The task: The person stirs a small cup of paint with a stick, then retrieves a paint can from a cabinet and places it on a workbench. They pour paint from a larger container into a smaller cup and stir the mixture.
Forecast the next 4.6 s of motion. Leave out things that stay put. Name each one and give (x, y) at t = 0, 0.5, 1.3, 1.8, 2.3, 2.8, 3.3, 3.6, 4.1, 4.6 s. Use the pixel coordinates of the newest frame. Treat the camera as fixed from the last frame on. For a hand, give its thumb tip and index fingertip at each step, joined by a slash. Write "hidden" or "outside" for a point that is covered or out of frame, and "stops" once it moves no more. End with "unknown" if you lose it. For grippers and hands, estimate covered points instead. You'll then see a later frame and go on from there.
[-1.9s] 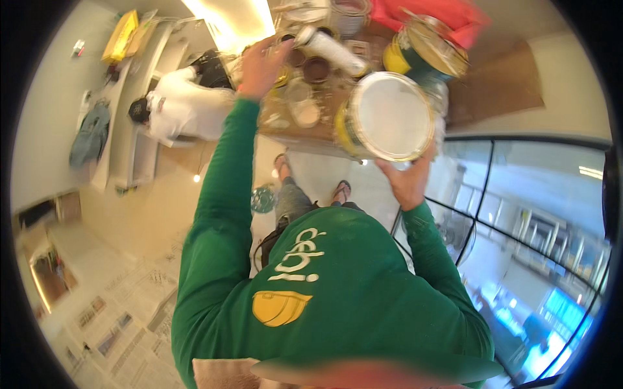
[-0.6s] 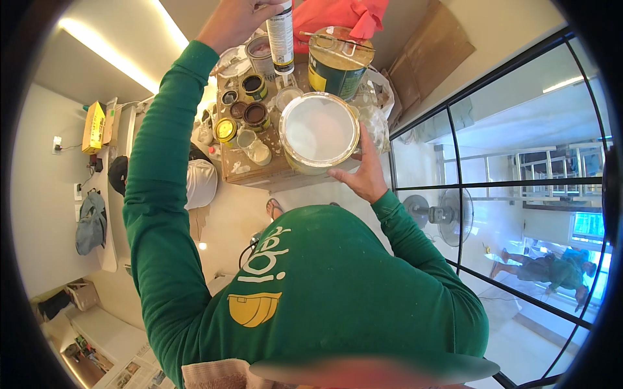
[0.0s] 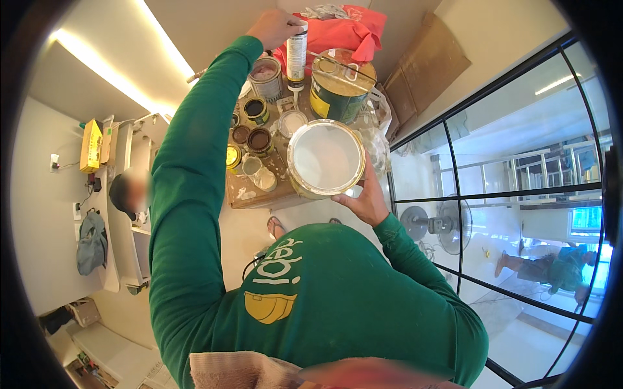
open can of white paint: (325, 160) (327, 162) (324, 163) (324, 163) (324, 163) (324, 163) (329, 165) (329, 161) (312, 168) (302, 177)
white sealant tube: (297, 56) (304, 56) (302, 54) (306, 59) (306, 57) (282, 82) stops
thin paintbrushes: (343, 70) (343, 70) (340, 62) (343, 79) (352, 61) (344, 65) (359, 70) stops
left hand: (301, 28)/(300, 24) (311, 28)/(308, 26) (304, 29)/(298, 25) (314, 32)/(308, 30) (316, 29)/(313, 23) (277, 38)/(273, 22) (307, 208)/(286, 162) (325, 207)/(288, 149) (314, 219)/(288, 163) (309, 221)/(288, 178)
right hand: (332, 199)/(363, 147) (338, 203)/(363, 149) (351, 78)/(356, 62) (354, 89)/(360, 82) (363, 78)/(368, 77) (354, 73)/(360, 71) (364, 181)/(364, 137) (345, 201)/(356, 136) (327, 210)/(344, 131) (315, 202)/(324, 134)

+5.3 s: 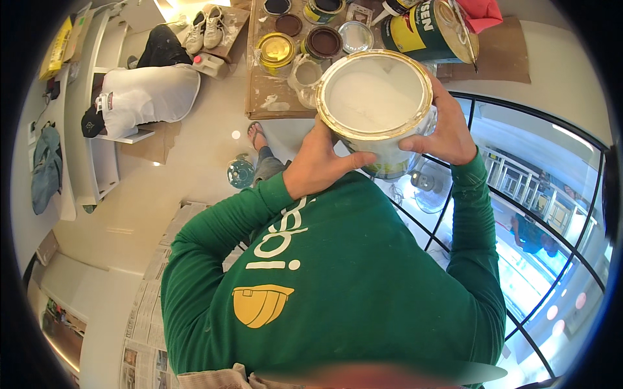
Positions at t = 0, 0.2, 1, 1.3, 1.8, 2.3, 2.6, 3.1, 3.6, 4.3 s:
left hand: (372, 161)/(350, 105) (371, 159)/(349, 104) (365, 154)/(348, 106) stops
right hand: (397, 148)/(410, 63) (395, 146)/(406, 60) (387, 135)/(395, 57) (385, 135)/(392, 57) (383, 132)/(392, 52) (383, 129)/(389, 52) (385, 129)/(391, 49) (384, 131)/(396, 48) stops

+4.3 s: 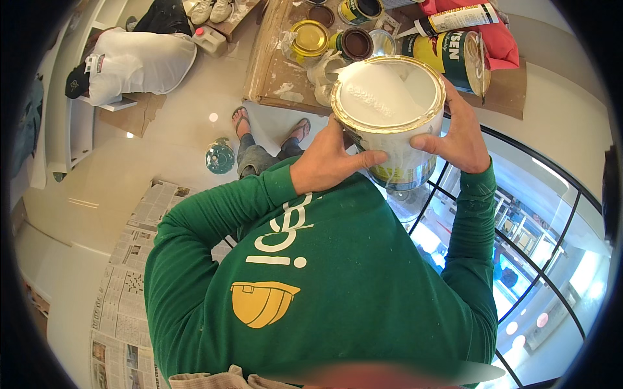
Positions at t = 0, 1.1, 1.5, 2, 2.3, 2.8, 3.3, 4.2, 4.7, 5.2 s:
open can of white paint: (390, 116) (393, 118) (394, 119) (395, 119) (396, 118) (401, 117) (406, 117) (402, 115) (401, 112) (406, 118)
left hand: (384, 158)/(366, 107) (387, 160)/(368, 109) (388, 161)/(367, 109) (386, 172)/(364, 104) (387, 173)/(361, 103) (390, 175)/(363, 102) (395, 175)/(365, 100) (393, 170)/(361, 100) (394, 170)/(361, 100) (394, 176)/(364, 101)
right hand: (408, 144)/(426, 70) (410, 146)/(429, 71) (414, 150)/(432, 73) (415, 166)/(434, 82) (416, 166)/(435, 83) (424, 169)/(439, 87) (430, 171)/(446, 88) (425, 167)/(438, 82) (425, 165)/(436, 81) (424, 172)/(439, 90)

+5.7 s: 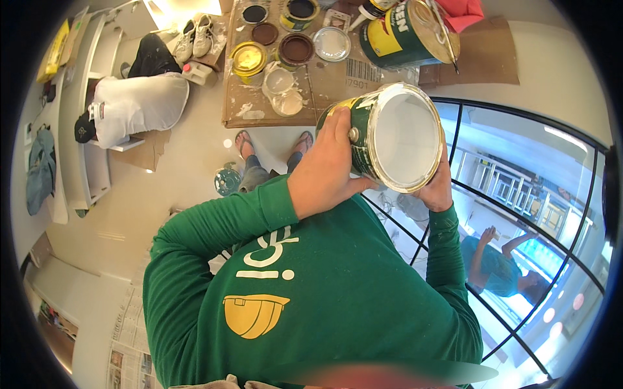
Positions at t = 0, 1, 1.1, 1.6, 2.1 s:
open can of white paint: (385, 137) (391, 91) stops
thin stirring stick: (312, 92) (312, 92) (319, 111) (314, 150) (311, 157)
left hand: (370, 184)/(345, 104) (262, 102)/(270, 88) (255, 113)/(263, 101) (303, 139)/(305, 143) (290, 155)/(281, 149)
right hand: (397, 193)/(428, 124) (322, 140)/(327, 139) (310, 128)/(316, 133) (313, 163)/(310, 170) (315, 115)/(313, 108)

